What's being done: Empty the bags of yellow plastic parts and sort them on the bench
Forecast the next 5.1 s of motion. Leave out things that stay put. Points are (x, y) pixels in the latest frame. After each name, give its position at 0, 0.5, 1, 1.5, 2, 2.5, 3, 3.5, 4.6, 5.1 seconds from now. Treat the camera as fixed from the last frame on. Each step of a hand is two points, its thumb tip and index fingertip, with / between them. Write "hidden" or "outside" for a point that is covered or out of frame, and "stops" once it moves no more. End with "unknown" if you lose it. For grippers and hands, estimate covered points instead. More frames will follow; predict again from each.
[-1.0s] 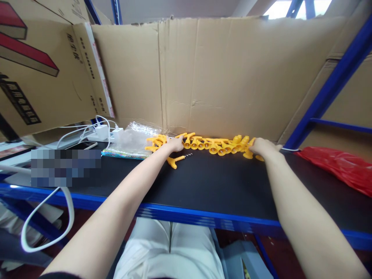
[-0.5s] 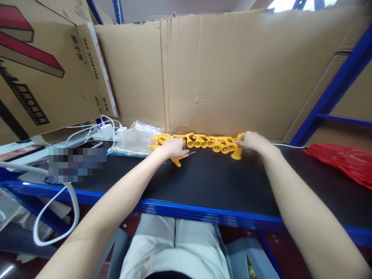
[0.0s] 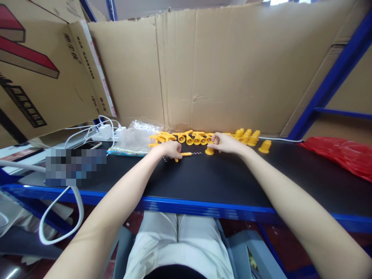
yellow T-handle corkscrew: (181, 155) (183, 147) (182, 142) (185, 140) stops
yellow bell-shaped plastic sleeve: (210, 150) (209, 143) (205, 141) (203, 140) (203, 140) (203, 142) (202, 139) stops
left hand: (179, 158)/(179, 156) (181, 150)/(181, 148) (181, 147)/(181, 142) (184, 144)/(186, 138) (184, 145)/(183, 138) (184, 145)/(185, 139) (183, 145)/(183, 138) (183, 144)/(183, 137) (186, 143)/(184, 138) (190, 142)/(184, 137)
right hand: (208, 146)/(211, 143) (208, 149)/(210, 145) (206, 145)/(202, 140) (203, 144)/(198, 137) (202, 144)/(196, 137) (201, 145)/(195, 138) (204, 142)/(202, 139) (205, 141)/(203, 136) (205, 140)/(205, 138) (205, 137)/(204, 141)

